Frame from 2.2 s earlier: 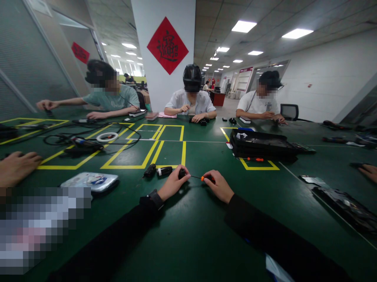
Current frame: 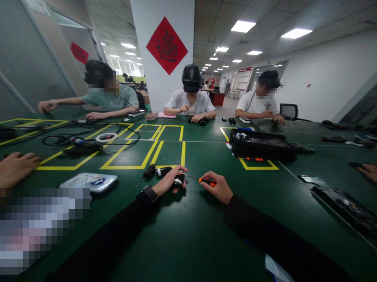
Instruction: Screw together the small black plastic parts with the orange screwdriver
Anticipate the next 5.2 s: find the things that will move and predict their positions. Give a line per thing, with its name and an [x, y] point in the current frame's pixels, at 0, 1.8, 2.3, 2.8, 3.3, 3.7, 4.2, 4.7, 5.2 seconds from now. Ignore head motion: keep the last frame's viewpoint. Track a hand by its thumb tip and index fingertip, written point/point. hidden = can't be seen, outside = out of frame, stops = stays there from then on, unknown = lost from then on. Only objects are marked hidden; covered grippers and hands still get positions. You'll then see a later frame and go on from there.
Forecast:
small black plastic part with white ring: [178, 181] [177, 182] [178, 187] [181, 173] stops
left hand: [183, 171]/[188, 171] [183, 175]/[184, 183] [186, 180]/[185, 181] [188, 175]/[185, 167] [187, 175]/[187, 167] [186, 175]/[186, 166] [186, 176]/[186, 163] [187, 176]/[186, 169] [187, 176]/[185, 169]

